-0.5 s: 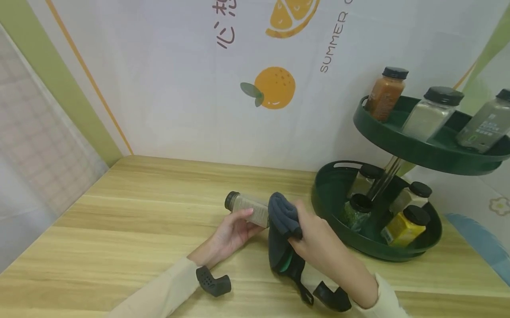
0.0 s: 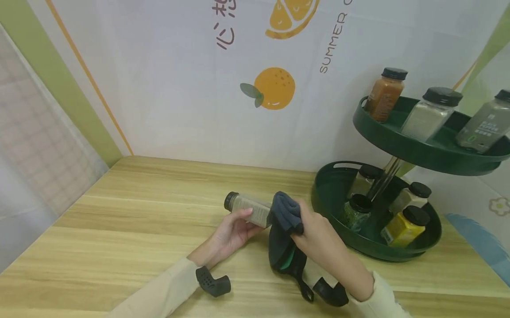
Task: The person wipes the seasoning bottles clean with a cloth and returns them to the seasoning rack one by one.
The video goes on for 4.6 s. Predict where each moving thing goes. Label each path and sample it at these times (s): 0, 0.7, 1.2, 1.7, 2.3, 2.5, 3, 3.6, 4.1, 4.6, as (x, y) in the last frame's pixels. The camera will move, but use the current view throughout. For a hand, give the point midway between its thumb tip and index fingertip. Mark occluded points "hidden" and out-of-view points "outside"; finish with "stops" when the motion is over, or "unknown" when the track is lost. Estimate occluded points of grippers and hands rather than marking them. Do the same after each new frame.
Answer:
dark blue-grey cloth: (285, 235) (283, 237) (280, 234) (280, 235) (278, 231) (279, 236) (278, 239) (280, 234) (283, 237) (291, 223)
right hand: (287, 217) (285, 222) (282, 222) (280, 224) (279, 219) (280, 224) (277, 228) (282, 219) (282, 225) (291, 220)

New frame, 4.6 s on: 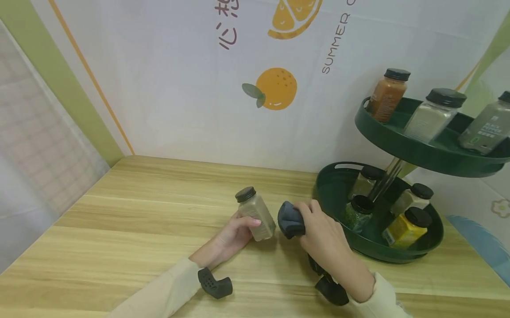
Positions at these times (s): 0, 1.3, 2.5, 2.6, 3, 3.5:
beige seasoning bottle with black cap: (256, 214) (252, 212) (330, 187) (340, 190) (345, 198) (351, 204)
dark blue-grey cloth: (292, 224) (309, 257) stops
left hand: (256, 214) (255, 207) (332, 187) (341, 191) (344, 202) (339, 206)
right hand: (293, 221) (312, 216) (347, 236) unknown

